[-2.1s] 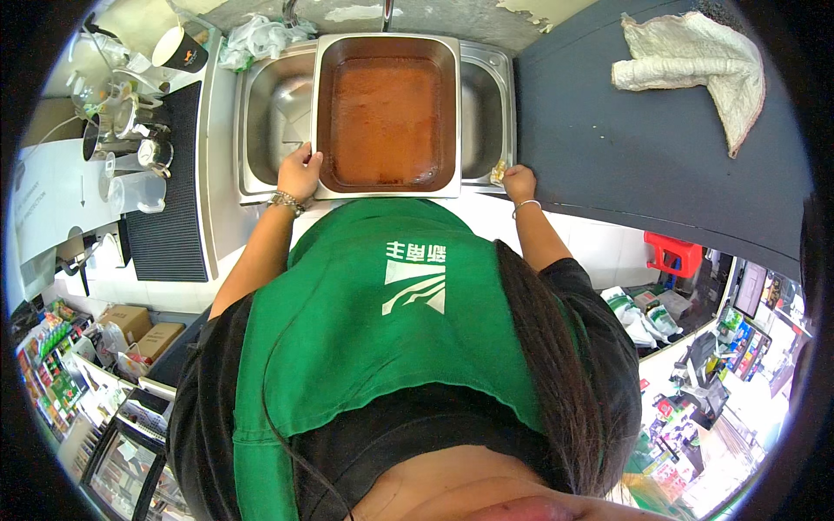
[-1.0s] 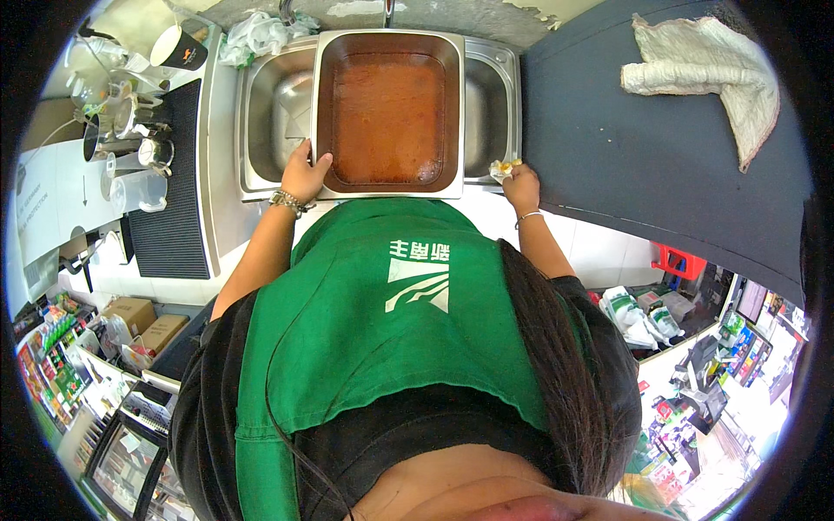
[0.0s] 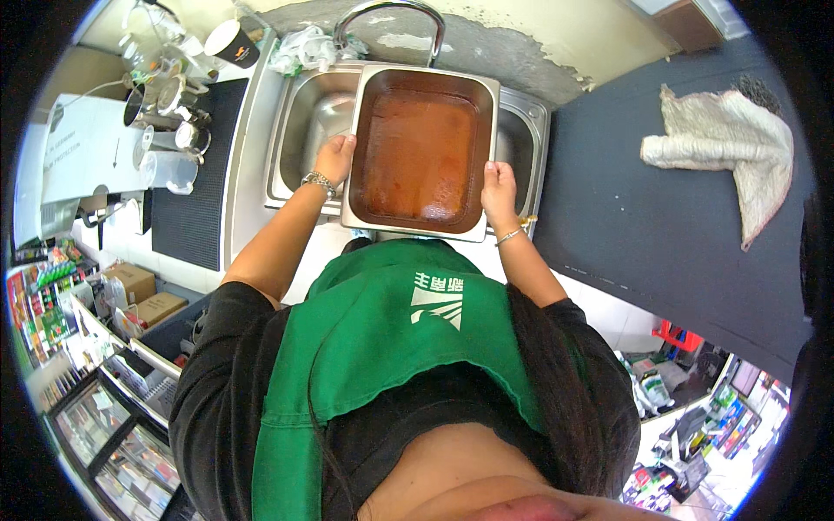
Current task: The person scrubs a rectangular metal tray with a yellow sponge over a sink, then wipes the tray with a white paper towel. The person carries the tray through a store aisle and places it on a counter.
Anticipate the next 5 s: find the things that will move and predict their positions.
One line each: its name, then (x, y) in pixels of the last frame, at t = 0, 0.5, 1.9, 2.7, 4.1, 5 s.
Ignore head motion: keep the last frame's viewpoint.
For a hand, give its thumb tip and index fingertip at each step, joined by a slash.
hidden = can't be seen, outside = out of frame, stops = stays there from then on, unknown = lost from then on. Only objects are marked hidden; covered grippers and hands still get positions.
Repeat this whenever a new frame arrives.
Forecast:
rectangular metal tray: (420, 152) (428, 155) (126, 344) (70, 292) (49, 261) (46, 262)
left hand: (354, 134)/(351, 149) (352, 145)/(352, 166) (126, 376)/(137, 384) (70, 323)/(74, 323) (48, 280)/(50, 281) (49, 278)/(50, 277)
right hand: (491, 164)/(488, 170) (513, 144)/(511, 149) (107, 292)/(113, 293) (60, 256)/(65, 256) (46, 238)/(47, 238) (41, 251)/(41, 250)

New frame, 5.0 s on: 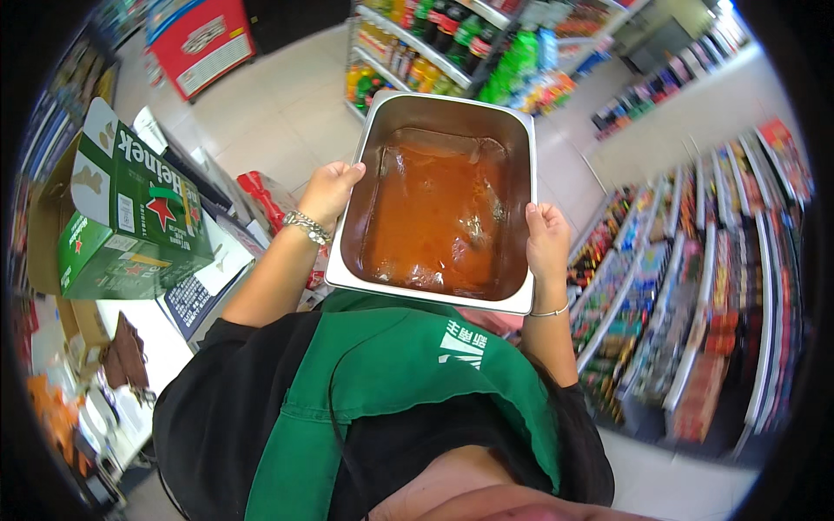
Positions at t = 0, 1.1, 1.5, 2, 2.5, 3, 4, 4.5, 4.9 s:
rectangular metal tray: (437, 204) (254, 14) (177, 42) (103, 84) (54, 145) hidden hidden hidden hidden
left hand: (359, 165)/(351, 183) (216, 39)/(220, 42) (158, 65)/(164, 69) (91, 106)/(96, 107) (50, 163)/(54, 160) unknown
right hand: (528, 203)/(528, 214) outside (190, 19)/(193, 19) (110, 64)/(113, 64) (55, 132)/(58, 131) unknown

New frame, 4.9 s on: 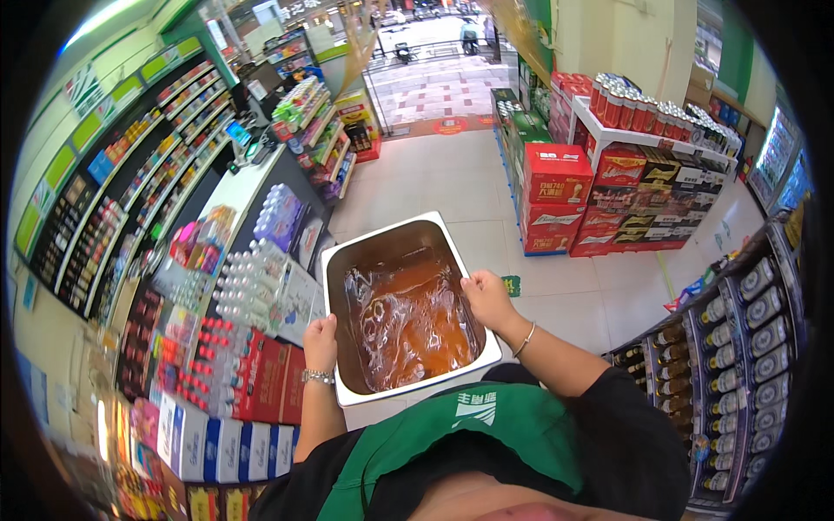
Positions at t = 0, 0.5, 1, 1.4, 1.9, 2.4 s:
rectangular metal tray: (405, 309) (417, 140) (419, 82) (426, 64) (418, 50) (419, 43)
left hand: (330, 315)/(332, 333) (371, 149)/(371, 159) (389, 85)/(389, 90) (402, 66)/(402, 69) (398, 52)/(399, 54) (400, 45)/(401, 47)
right hand: (463, 281)/(470, 292) (447, 122)/(452, 128) (440, 72)/(442, 76) (440, 57)/(441, 60) (430, 45)/(431, 46) (428, 36)/(429, 38)

